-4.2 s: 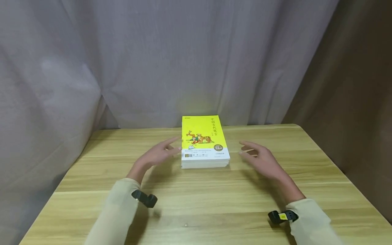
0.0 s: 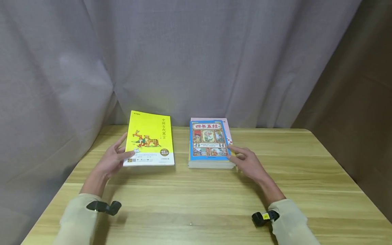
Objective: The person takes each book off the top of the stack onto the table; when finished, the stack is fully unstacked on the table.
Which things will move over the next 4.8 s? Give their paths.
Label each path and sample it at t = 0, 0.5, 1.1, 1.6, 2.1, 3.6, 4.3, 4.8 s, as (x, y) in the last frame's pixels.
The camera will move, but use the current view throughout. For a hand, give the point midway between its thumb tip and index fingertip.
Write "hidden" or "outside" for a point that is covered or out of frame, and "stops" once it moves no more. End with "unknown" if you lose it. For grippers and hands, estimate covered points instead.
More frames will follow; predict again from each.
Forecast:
yellow book with tiger illustration: (149, 138) (139, 145) (133, 147) (127, 147) (121, 147) (118, 147) stops
left hand: (138, 141) (129, 149) (121, 152) (114, 152) (107, 152) (110, 147) (162, 142) (194, 144)

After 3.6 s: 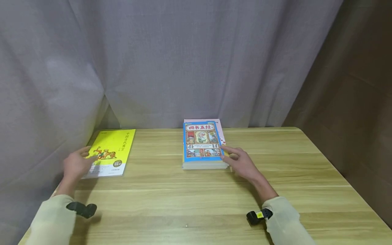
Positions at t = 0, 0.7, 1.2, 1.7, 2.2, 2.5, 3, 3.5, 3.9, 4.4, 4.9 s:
blue-bordered book with red title: (202, 141) (202, 141) (202, 141) (202, 141) (201, 142) (200, 142) (197, 143) (194, 145) (192, 146) (180, 138) (160, 135)
left hand: (101, 151) (155, 144) (187, 145) (199, 145) (199, 145) (196, 146) (192, 147) (187, 147) (184, 148) (171, 142) (152, 139)

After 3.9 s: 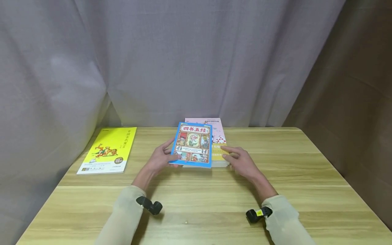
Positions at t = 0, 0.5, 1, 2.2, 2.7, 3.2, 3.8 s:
blue-bordered book with red title: (192, 144) (181, 136) (161, 133) (156, 146) stops
left hand: (185, 146) (172, 140) (153, 137) (150, 148) (151, 148) (150, 150) (155, 146)

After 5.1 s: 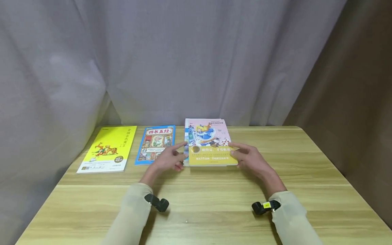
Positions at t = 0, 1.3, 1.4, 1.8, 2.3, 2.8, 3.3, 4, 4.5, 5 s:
pale pink Alice book with yellow band: hidden (225, 136) (229, 133) (236, 128) (248, 130) (252, 138) (249, 143) (245, 144) (241, 141) (241, 141)

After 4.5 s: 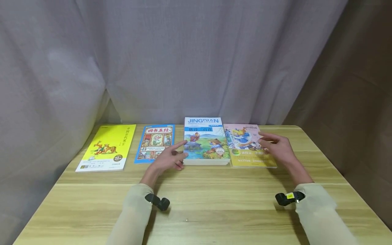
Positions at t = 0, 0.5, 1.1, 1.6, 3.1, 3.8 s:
JINGDIAN book with landscape cover: (205, 138) (205, 138) (205, 138) (203, 138) (214, 142) (231, 139)
right hand: (265, 137) (237, 142) (228, 145) (230, 146) (238, 147) (255, 143)

